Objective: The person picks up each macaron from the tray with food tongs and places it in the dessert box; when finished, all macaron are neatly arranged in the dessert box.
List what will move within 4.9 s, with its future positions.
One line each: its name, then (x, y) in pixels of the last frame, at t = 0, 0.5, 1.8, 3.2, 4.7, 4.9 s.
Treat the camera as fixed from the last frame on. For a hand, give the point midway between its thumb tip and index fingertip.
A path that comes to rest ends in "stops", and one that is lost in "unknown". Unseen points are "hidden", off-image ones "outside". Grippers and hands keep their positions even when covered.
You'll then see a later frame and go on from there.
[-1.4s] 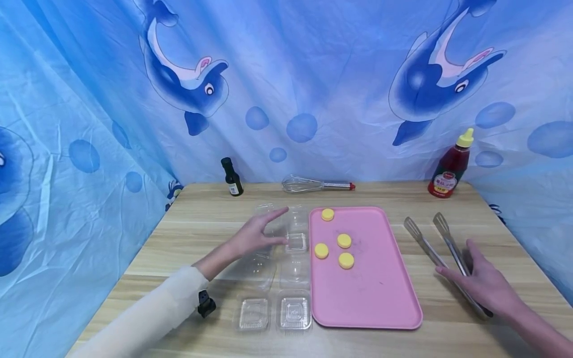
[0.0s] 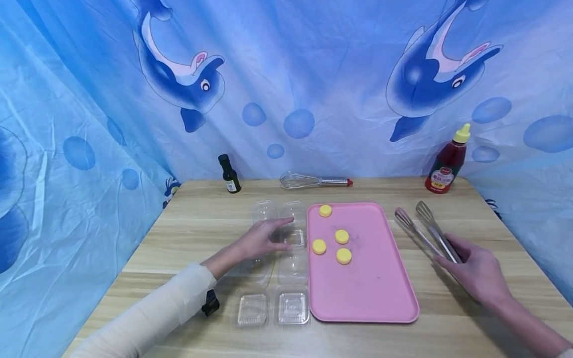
metal food tongs: (436, 245) (397, 227) (353, 224) (333, 237) (329, 237) (328, 235)
yellow macaron: (325, 210) (325, 210) (325, 210) (298, 230) (297, 237) (298, 238)
right hand: (438, 247) (396, 231) (351, 228) (334, 242) stops

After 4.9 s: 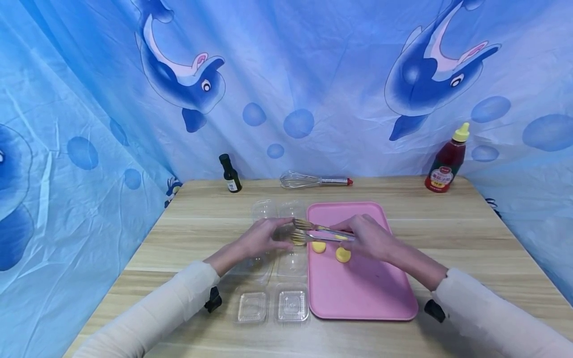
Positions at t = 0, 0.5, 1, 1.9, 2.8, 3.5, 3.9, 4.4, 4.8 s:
metal food tongs: (327, 234) (325, 234) (323, 232) (325, 229) (333, 229) (356, 239) (357, 247) stops
left hand: (289, 234) (289, 235) (289, 235) (289, 235) (288, 232) (254, 232) (251, 236) stops
right hand: (331, 239) (327, 240) (322, 239) (327, 234) (333, 233) (363, 245) (362, 252) stops

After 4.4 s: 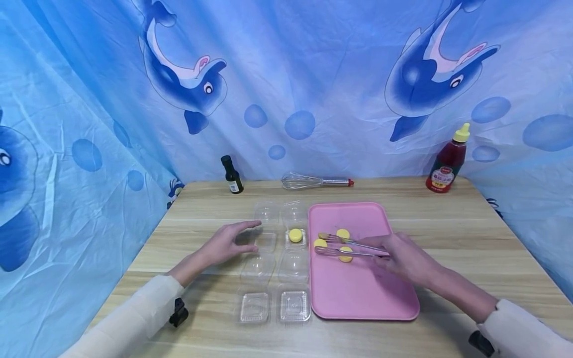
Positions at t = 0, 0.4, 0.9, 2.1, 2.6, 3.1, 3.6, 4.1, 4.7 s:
metal food tongs: (356, 248) (355, 247) (337, 227) (288, 231) (289, 232) (291, 228) (313, 221) (350, 233) (374, 237)
yellow macaron: (321, 245) (320, 244) (302, 226) (260, 234) stops
right hand: (362, 254) (363, 251) (342, 232) (293, 235) (292, 235) (297, 231) (316, 223) (352, 238) (383, 244)

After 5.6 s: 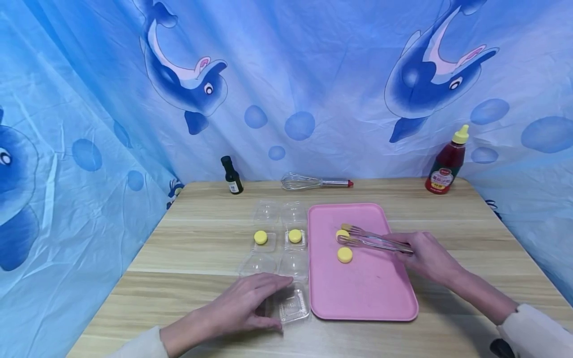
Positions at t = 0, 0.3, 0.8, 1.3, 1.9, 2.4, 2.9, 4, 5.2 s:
metal food tongs: (376, 242) (376, 242) (375, 240) (359, 267) (339, 289) (334, 290) (334, 290) (365, 263) (381, 257)
yellow macaron: (343, 236) (343, 236) (337, 234) (316, 265) (296, 294) (293, 296) stops
left hand: (283, 307) (283, 306) (284, 305) (283, 305) (284, 304) (284, 303) (284, 303) (281, 300) (241, 304)
right hand: (386, 249) (388, 249) (386, 248) (369, 272) (349, 294) (344, 293) (343, 293) (374, 269) (391, 266)

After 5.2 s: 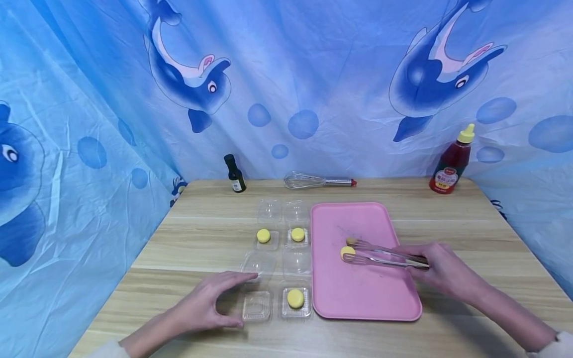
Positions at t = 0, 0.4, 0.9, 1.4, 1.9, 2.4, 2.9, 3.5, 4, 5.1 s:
metal food tongs: (384, 257) (384, 257) (384, 257) (381, 254) (345, 268) (301, 292) (295, 294) (302, 284) (376, 227) (441, 239)
yellow macaron: (347, 254) (348, 254) (347, 254) (342, 250) (301, 268) (261, 299) (255, 302) stops
left hand: (244, 302) (245, 304) (245, 304) (246, 304) (246, 304) (246, 304) (246, 303) (246, 304) (247, 304) (247, 281)
right hand: (395, 265) (395, 265) (395, 265) (391, 262) (352, 273) (308, 294) (300, 296) (311, 288) (378, 234) (447, 243)

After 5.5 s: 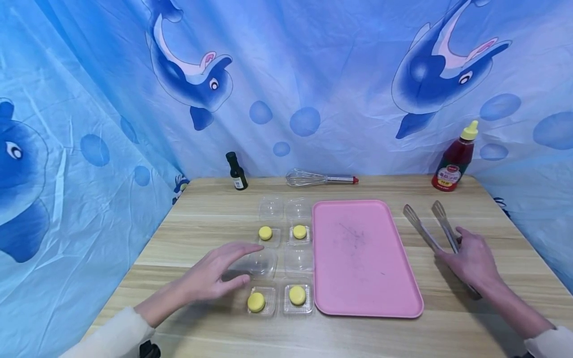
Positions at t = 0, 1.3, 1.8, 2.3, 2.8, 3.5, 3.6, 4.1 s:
left hand: (250, 264) (281, 203) stops
right hand: (450, 241) (306, 202) (304, 205) (304, 205) (303, 206) (305, 195) (306, 197) (308, 205)

